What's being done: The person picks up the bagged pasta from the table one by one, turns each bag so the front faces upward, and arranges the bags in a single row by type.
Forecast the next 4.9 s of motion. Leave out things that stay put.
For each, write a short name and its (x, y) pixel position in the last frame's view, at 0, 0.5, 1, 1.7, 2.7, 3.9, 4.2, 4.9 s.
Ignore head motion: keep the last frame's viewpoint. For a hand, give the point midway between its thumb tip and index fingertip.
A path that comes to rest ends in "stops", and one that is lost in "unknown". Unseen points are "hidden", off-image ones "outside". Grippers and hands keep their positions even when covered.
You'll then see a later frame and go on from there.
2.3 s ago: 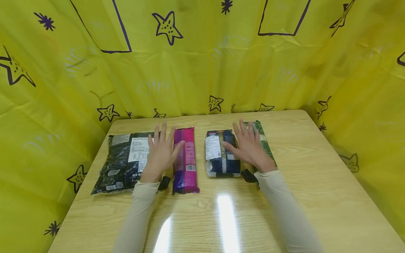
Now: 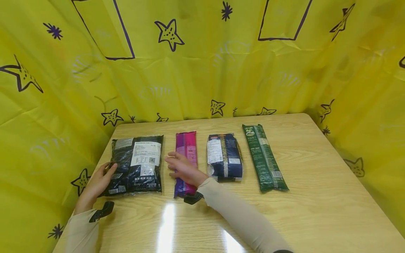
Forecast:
large black pasta bag: (134, 165) (134, 165) (134, 165) (139, 165) (140, 165) (143, 164) (145, 164) (148, 163)
right hand: (169, 157) (163, 159) (159, 161) (157, 162) (156, 158) (165, 159) (167, 159) (169, 157)

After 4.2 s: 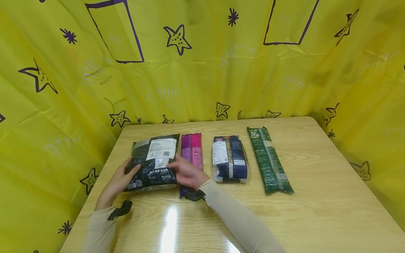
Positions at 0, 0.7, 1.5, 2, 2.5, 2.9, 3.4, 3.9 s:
large black pasta bag: (153, 163) (155, 162) (159, 159) (162, 157) (163, 155) (163, 153) (160, 153) (151, 152)
right hand: (173, 159) (175, 157) (177, 153) (176, 148) (177, 143) (175, 140) (164, 140) (152, 144)

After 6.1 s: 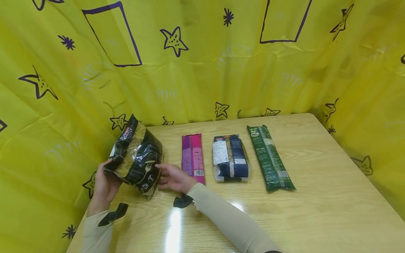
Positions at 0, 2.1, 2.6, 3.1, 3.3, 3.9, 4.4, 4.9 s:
large black pasta bag: (136, 157) (139, 164) (144, 162) stops
left hand: (118, 158) (120, 164) (127, 162) (124, 168) (123, 170) (118, 155) (162, 137) (185, 144)
right hand: (159, 167) (166, 157) (171, 154) (172, 155) (173, 155) (188, 143) (201, 133) (200, 142)

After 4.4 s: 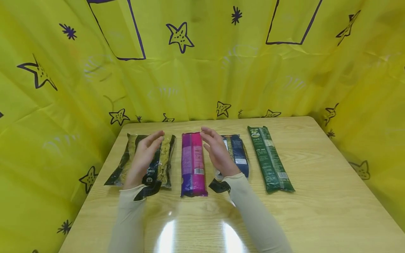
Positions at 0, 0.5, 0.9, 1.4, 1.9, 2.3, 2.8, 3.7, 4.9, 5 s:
left hand: (164, 134) (186, 142) (189, 146) (190, 147) (192, 149) (193, 149) (194, 150) (202, 151) (199, 152) (198, 152)
right hand: (204, 131) (202, 141) (200, 144) (197, 147) (200, 146) (200, 146) (200, 147) (205, 144) (197, 144) (197, 145)

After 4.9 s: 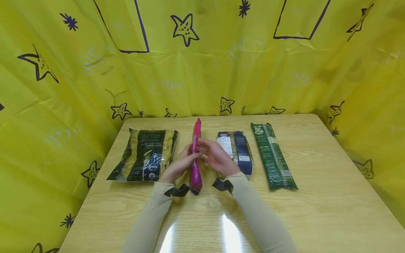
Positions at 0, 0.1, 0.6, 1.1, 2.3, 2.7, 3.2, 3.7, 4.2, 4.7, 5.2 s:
left hand: (202, 148) (201, 149) (198, 151) (196, 151) (191, 148) (192, 148) (192, 148) (196, 150) (194, 148) stops

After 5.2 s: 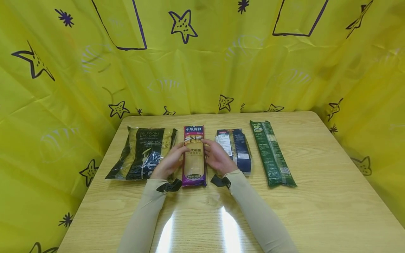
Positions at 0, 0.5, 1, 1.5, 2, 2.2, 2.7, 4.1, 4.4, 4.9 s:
left hand: (189, 147) (188, 140) (199, 130) (211, 135) (216, 141) (219, 143) (222, 144) unknown
right hand: (205, 140) (211, 131) (240, 119) (251, 124) (249, 132) (247, 133) (245, 134) stops

